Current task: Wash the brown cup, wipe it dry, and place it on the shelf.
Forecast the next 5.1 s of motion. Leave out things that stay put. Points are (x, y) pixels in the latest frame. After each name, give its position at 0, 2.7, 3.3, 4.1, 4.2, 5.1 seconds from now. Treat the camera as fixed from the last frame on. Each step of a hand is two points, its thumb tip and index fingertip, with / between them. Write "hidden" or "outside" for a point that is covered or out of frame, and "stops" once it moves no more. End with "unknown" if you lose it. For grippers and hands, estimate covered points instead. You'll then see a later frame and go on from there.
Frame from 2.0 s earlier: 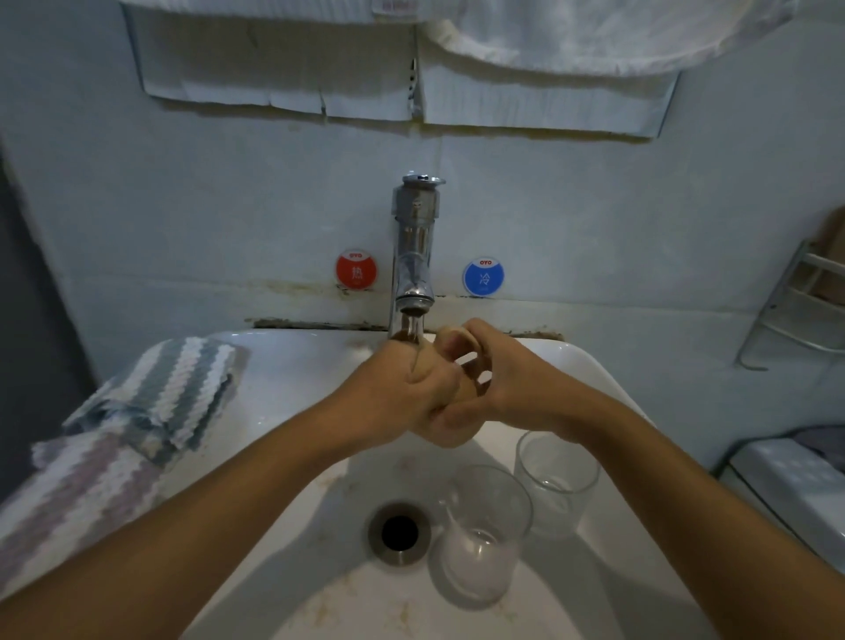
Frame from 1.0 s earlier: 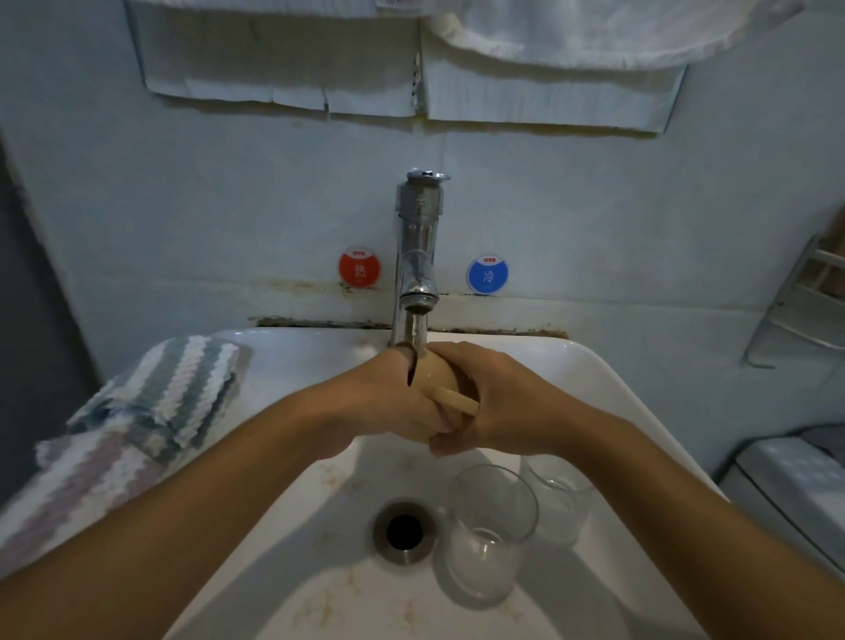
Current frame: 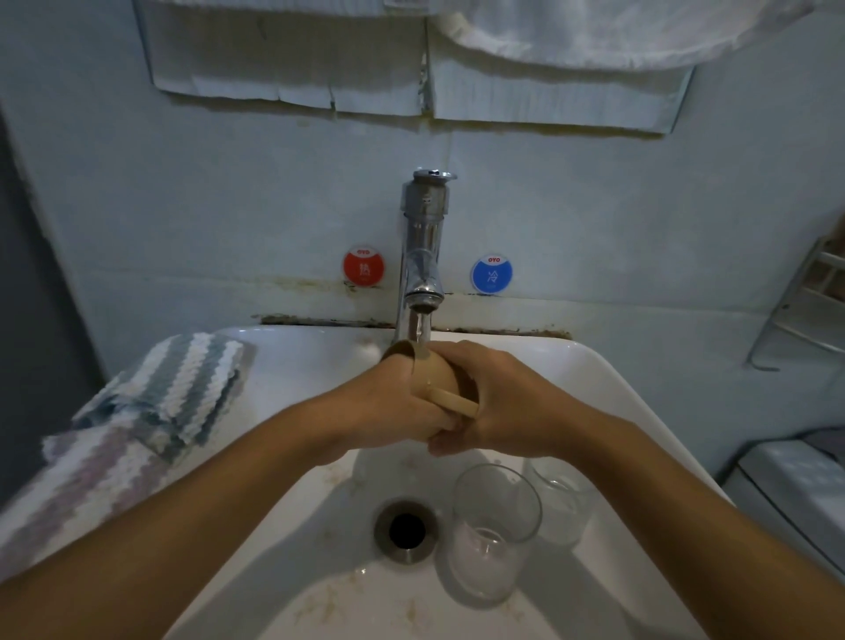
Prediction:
brown cup: (438, 385) (432, 393) (433, 401) (399, 390) (400, 391) (402, 396)
left hand: (470, 420)/(468, 387) (432, 323)/(437, 363) (397, 339)/(406, 355) (357, 364)/(371, 375) (359, 367)/(369, 378) (366, 388)/(382, 395)
right hand: (424, 449)/(411, 355) (408, 441)/(411, 340) (461, 323)/(429, 369) (435, 333)/(409, 343) (440, 333)/(414, 347) (456, 328)/(432, 367)

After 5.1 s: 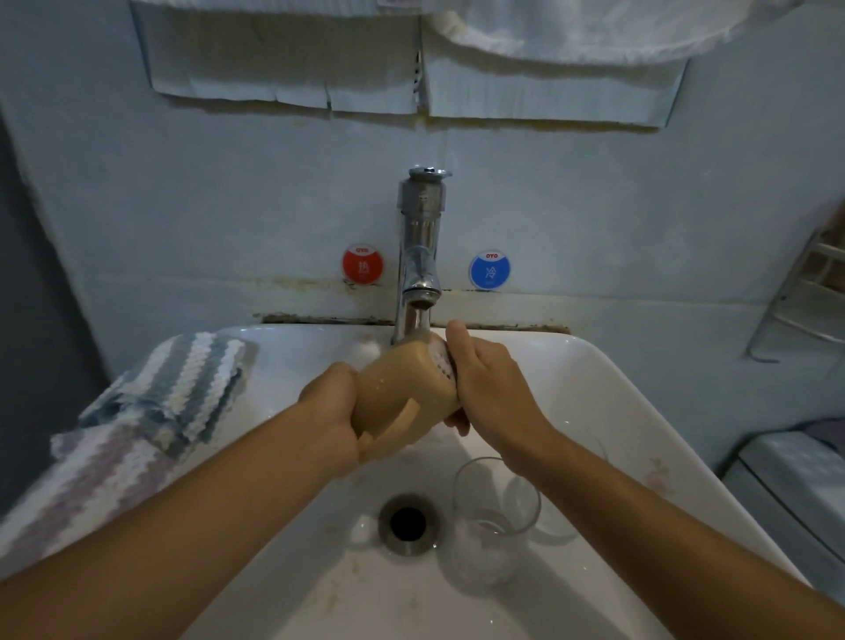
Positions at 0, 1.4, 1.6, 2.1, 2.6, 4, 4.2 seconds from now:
brown cup: (403, 392) (410, 386) (425, 389) (445, 384) (443, 388) (408, 411) (408, 406)
left hand: (367, 384)/(382, 391) (369, 326)/(382, 341) (385, 338)/(413, 353) (428, 352)/(438, 350) (422, 344)/(437, 357) (384, 227)/(386, 172) (398, 222)/(417, 142)
right hand: (454, 323)/(431, 363) (432, 399)/(429, 338) (445, 399)/(436, 337) (479, 405)/(453, 346) (463, 405)/(449, 343) (442, 347)/(428, 375) (444, 341)/(430, 367)

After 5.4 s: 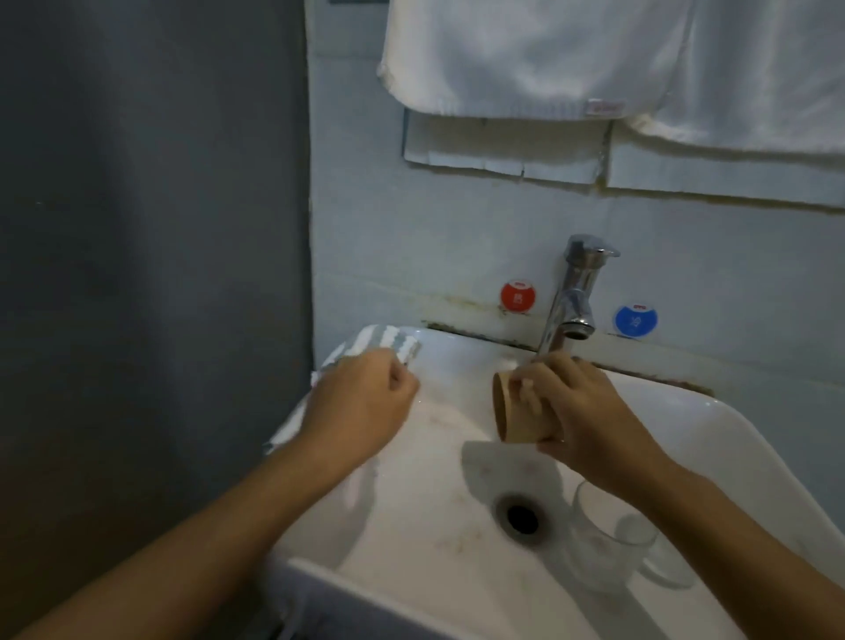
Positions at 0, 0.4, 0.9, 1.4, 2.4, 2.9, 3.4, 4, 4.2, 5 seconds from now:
brown cup: (526, 408) (503, 421) (500, 403) (509, 400) (525, 393) (525, 388) (522, 393) (522, 395) (520, 400) (517, 376)
pink and white striped cloth: (293, 425) (331, 430) (346, 387) (460, 412) (484, 438) (482, 425) (482, 430) (486, 350) (477, 366) (466, 452)
left hand: (406, 372)/(399, 392) (342, 393)/(313, 420) (366, 345)/(357, 349) (462, 348)/(492, 368) (479, 360)/(498, 391) (484, 345)/(499, 404) (478, 350)/(499, 418) (493, 341)/(514, 346) (484, 346)/(512, 369) (473, 368)/(473, 391)
right hand: (524, 455)/(513, 379) (527, 460)/(478, 401) (486, 451)/(510, 365) (501, 394)/(542, 358) (503, 387)/(559, 354) (496, 402)/(543, 365) (482, 415)/(538, 356) (478, 416)/(541, 360) (492, 416)/(534, 365) (487, 422)/(542, 334)

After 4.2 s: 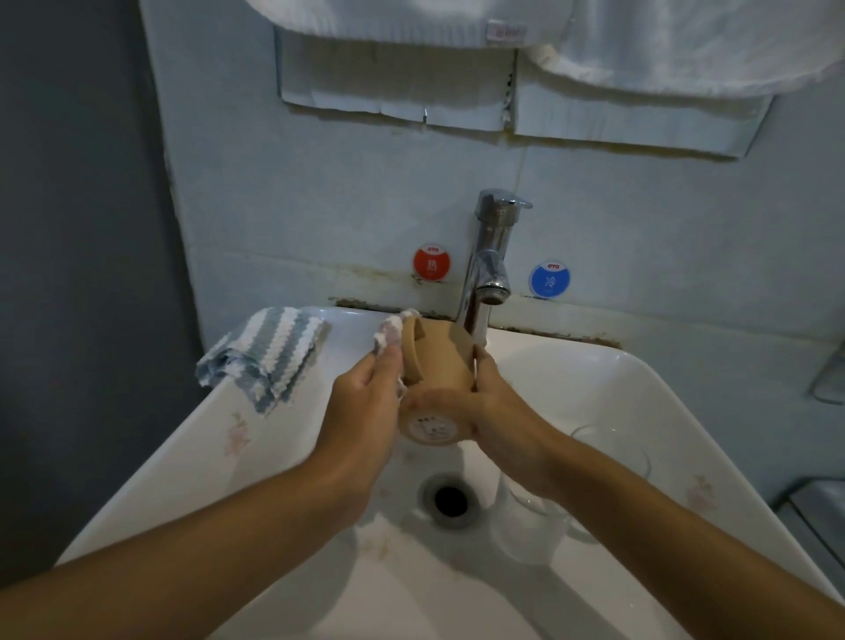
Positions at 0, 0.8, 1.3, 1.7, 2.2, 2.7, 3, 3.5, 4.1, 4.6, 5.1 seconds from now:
brown cup: (438, 377) (432, 352) (424, 357) (417, 357) (423, 359) (428, 356) (435, 355) (443, 349) (432, 364) (409, 360) (414, 367)
pink and white striped cloth: (392, 343) (389, 438) (366, 393) (378, 408) (386, 410) (371, 390) (357, 381) (401, 414) (389, 390) (388, 429) (390, 436)
left hand: (389, 322)/(425, 344) (381, 348)/(384, 374) (332, 315)/(339, 342) (349, 342)/(364, 366) (351, 340)/(371, 378) (321, 344)/(331, 359) (303, 345)/(311, 362) (386, 337)/(394, 383) (373, 325)/(386, 385) (433, 348)/(404, 372) (426, 358)/(407, 397)
right hand: (406, 401)/(452, 336) (401, 408)/(456, 302) (405, 423)/(442, 304) (397, 421)/(439, 298) (423, 383)/(452, 324) (436, 372)/(454, 331) (450, 370)/(453, 337) (409, 387)/(469, 309) (405, 405)/(459, 326) (399, 405)/(438, 319) (434, 372)/(463, 316)

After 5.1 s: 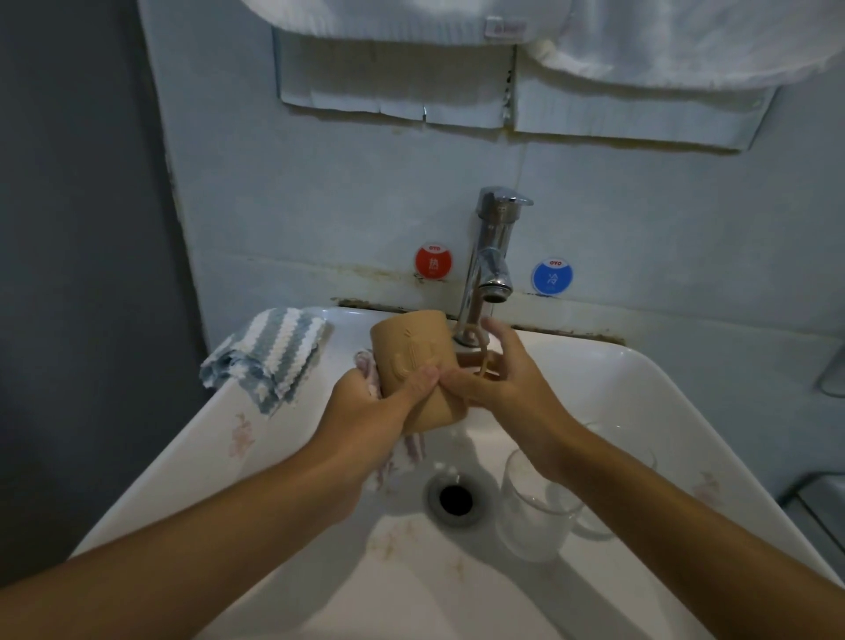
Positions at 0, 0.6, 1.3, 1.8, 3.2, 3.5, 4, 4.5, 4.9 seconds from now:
brown cup: (417, 366) (444, 372) (433, 365) (430, 367) (452, 397) (445, 411) (435, 400) (424, 390) (424, 398)
pink and white striped cloth: (393, 435) (385, 370) (394, 458) (368, 344) (367, 432) (368, 442) (363, 429) (361, 420) (357, 427)
left hand: (429, 357)/(410, 396) (396, 356)/(398, 361) (371, 388)/(390, 410) (383, 324)/(386, 344) (396, 388)/(399, 421) (418, 411)/(417, 434) (427, 350)/(444, 393) (398, 327)/(429, 369) (416, 340)/(421, 364)
right hand: (437, 371)/(465, 314) (419, 389)/(444, 338) (401, 395)/(453, 321) (400, 423)/(435, 336) (474, 452)/(437, 348) (470, 468)/(422, 361) (457, 455)/(423, 350) (450, 393)/(443, 352) (454, 366)/(443, 388)

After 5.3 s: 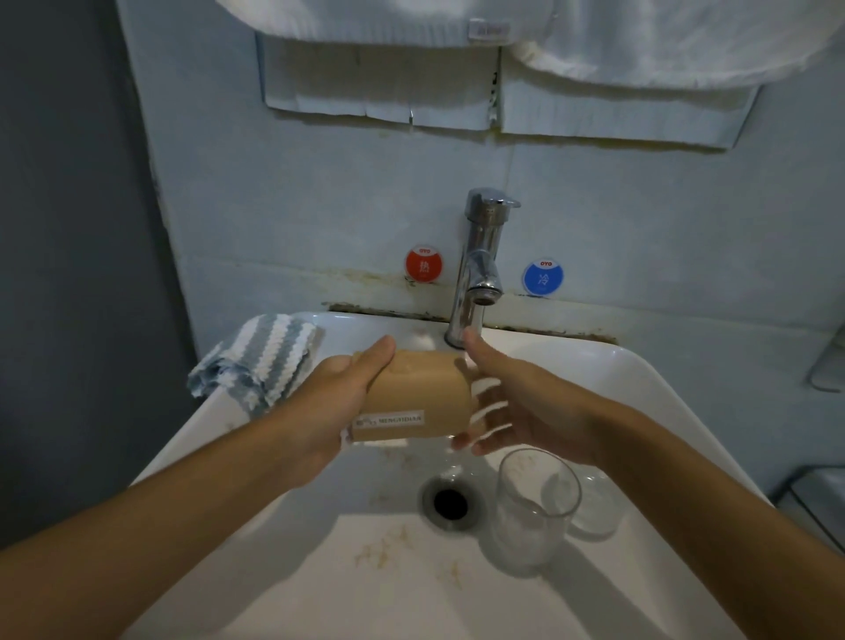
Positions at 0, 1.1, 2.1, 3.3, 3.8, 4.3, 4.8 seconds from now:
brown cup: (411, 395) (417, 395) (418, 383) (441, 389) (407, 400) (402, 338) (413, 349)
pink and white striped cloth: hidden hidden (387, 329) (429, 340) (364, 346) (386, 451) (385, 449)
left hand: (396, 334)/(401, 364) (406, 335)/(407, 361) (392, 316)/(400, 334) (431, 356)/(449, 329) (350, 320)/(369, 334) (370, 404)/(400, 404) (356, 407)/(387, 415)
right hand: (464, 343)/(446, 389) (451, 350)/(430, 378) (432, 418)/(440, 336) (452, 322)/(426, 360) (439, 340)/(431, 375) (431, 359)/(429, 348) (421, 407)/(451, 329)

